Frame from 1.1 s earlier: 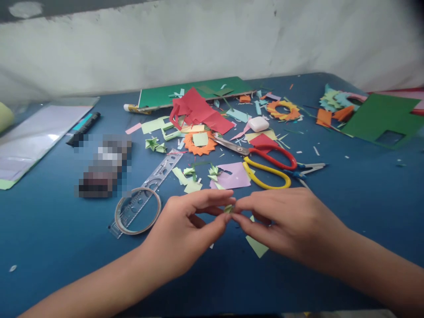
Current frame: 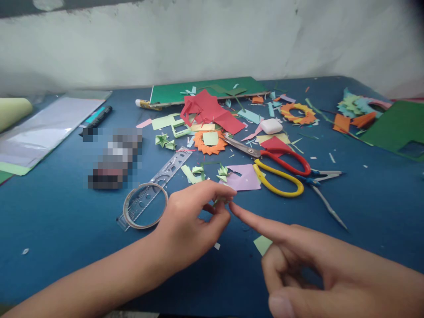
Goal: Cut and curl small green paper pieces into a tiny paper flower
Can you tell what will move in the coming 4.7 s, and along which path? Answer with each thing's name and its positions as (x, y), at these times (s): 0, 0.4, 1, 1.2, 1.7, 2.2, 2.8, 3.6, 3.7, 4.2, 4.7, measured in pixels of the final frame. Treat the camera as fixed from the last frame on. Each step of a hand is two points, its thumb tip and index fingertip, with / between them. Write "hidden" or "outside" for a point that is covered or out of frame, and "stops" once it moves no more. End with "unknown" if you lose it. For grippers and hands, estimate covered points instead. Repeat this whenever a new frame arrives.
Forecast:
small folded light-green paper piece: (224, 201) (220, 200) (217, 195) (218, 195) (220, 191) (200, 193) (196, 197) (190, 173) (194, 175) (199, 178) (203, 180)
scissors with red and yellow handles: (265, 160) (265, 160) (265, 160) (265, 160) (264, 158) (323, 153) (322, 177) (290, 154) (287, 152) (261, 166) (266, 168)
blue and silver drawing compass: (315, 184) (315, 184) hidden hidden hidden hidden hidden hidden hidden hidden (325, 186)
left hand: (220, 204)/(234, 196) (219, 204)/(235, 195) (221, 199)/(228, 187) (219, 198)/(226, 175) (216, 197)/(228, 178) (193, 196)/(202, 180) (189, 196)/(200, 195) (194, 177)/(204, 175) (199, 175)/(203, 174) (208, 180)/(210, 175) (209, 186)/(214, 180)
right hand: (258, 301)/(228, 211) (258, 244)/(238, 192) (263, 177)/(258, 165) (270, 168)/(266, 159) (265, 166)/(271, 160) (305, 162)/(319, 148) (316, 185)/(318, 174) unknown

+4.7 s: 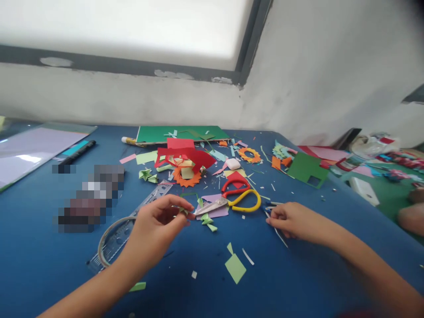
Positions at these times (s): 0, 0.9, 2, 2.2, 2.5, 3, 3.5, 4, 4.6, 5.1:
small folded light-green paper piece: (184, 211) (201, 228) (209, 232) (208, 231) (208, 233) (208, 232) (210, 236) stops
blue and silver drawing compass: (270, 210) (250, 195) (256, 200) (259, 204) (252, 200) (256, 202) (247, 197) (251, 199) (240, 196) (252, 198)
left hand: (188, 216)/(192, 210) (209, 233)/(207, 223) (215, 240)/(218, 225) (216, 238)/(218, 224) (216, 240)/(219, 225) (216, 241)/(218, 226) stops
right hand: (265, 218)/(280, 231) (227, 210)/(227, 223) (229, 215)/(229, 229) (231, 223)/(230, 235) (228, 213)/(227, 228) (232, 220)/(230, 236) (228, 209)/(227, 226) (232, 211)/(230, 229) (229, 203)/(226, 222) (231, 208)/(229, 226)

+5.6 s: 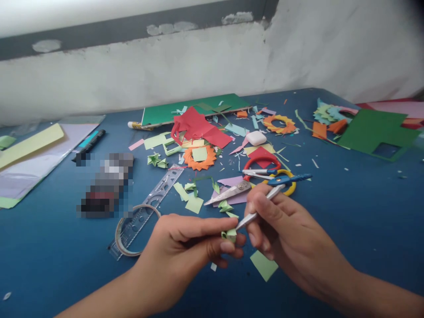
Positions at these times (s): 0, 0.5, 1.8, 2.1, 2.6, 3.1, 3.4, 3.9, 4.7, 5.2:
small folded light-green paper piece: (229, 236) (230, 235) (210, 218) (215, 218) (225, 225) (226, 230) (228, 227) (227, 224) (226, 225) (223, 220)
blue and silver drawing compass: (273, 181) (277, 182) (315, 195) (304, 189) (293, 196) (318, 214) (314, 202) (295, 189) (285, 188) (336, 193)
left hand: (233, 246)/(244, 223) (230, 246)/(245, 225) (211, 220)/(227, 221) (223, 223)/(230, 220) (230, 231)/(232, 225) (237, 235)/(229, 227) (234, 230)/(232, 225) (229, 223)/(234, 221) (230, 225)/(233, 222) (226, 216)/(226, 217)
right hand: (253, 192)/(249, 215) (258, 198)/(255, 221) (259, 216)/(260, 231) (258, 209)/(259, 228) (245, 219)/(249, 234) (249, 240)/(250, 244) (253, 226)/(254, 235) (257, 207)/(255, 223) (267, 203)/(260, 218) (281, 205)/(260, 213)

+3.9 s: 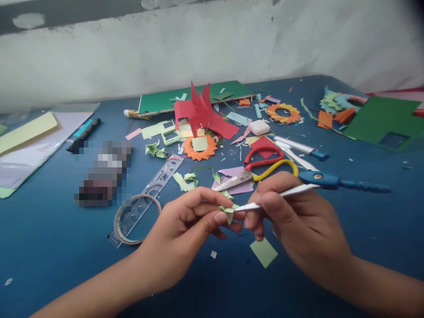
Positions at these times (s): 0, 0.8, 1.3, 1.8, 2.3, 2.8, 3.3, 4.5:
blue and silver drawing compass: (306, 174) (295, 172) (355, 176) (236, 181) stops
left hand: (231, 212)/(236, 209) (232, 213)/(235, 210) (228, 205)/(228, 205) (232, 208)/(230, 205) (234, 214)/(234, 209) (229, 211)/(232, 205) (233, 216)/(236, 210) (226, 217)/(231, 212)
right hand: (262, 194)/(259, 211) (273, 190)/(265, 205) (290, 190)/(265, 200) (241, 196)/(244, 196) (239, 219)/(229, 218) (240, 218)/(238, 223) (239, 216)/(234, 222) (235, 215)/(237, 227)

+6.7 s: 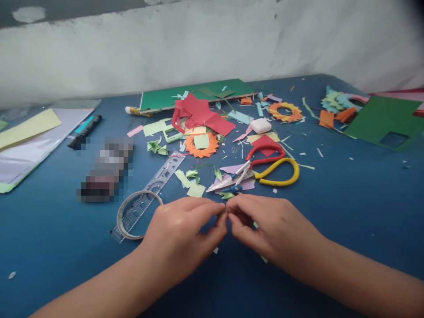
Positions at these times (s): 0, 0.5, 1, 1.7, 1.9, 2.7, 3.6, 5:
small folded light-green paper piece: (226, 209) (227, 210) (229, 210) (231, 214) (230, 210) (233, 216) (234, 219) (229, 212)
left hand: (222, 214)/(229, 211) (223, 217)/(230, 216) (225, 220)/(231, 218) (222, 214)/(232, 209) (226, 222)/(230, 220) (227, 223)/(231, 223) (225, 217)/(235, 222) (221, 210)/(225, 214)
right hand: (233, 213)/(232, 223) (236, 214)/(238, 226) (237, 214)/(239, 227) (239, 215)/(240, 226) (241, 212)/(242, 224) (241, 220)/(244, 233) (243, 220)/(243, 228) (241, 211)/(237, 220)

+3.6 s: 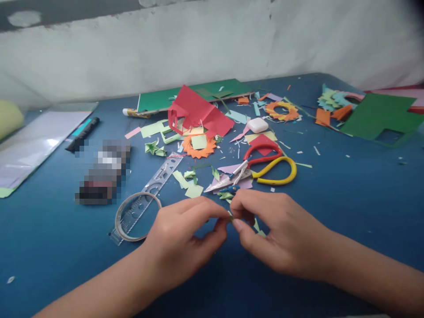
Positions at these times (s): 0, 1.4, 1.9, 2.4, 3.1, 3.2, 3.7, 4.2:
small folded light-green paper piece: (231, 219) (226, 212) (229, 213) (228, 209) (230, 214) (230, 214) (227, 213) (226, 212)
left hand: (222, 217)/(232, 222) (217, 210)/(222, 214) (220, 214)/(224, 214) (223, 218)/(226, 216) (224, 220)/(229, 220) stops
right hand: (240, 220)/(240, 227) (238, 210)/(234, 220) (238, 209)/(237, 220) (237, 213)/(234, 223) (240, 217)/(237, 230) (240, 217)/(237, 230) (237, 215)/(236, 229) (236, 217)/(237, 231)

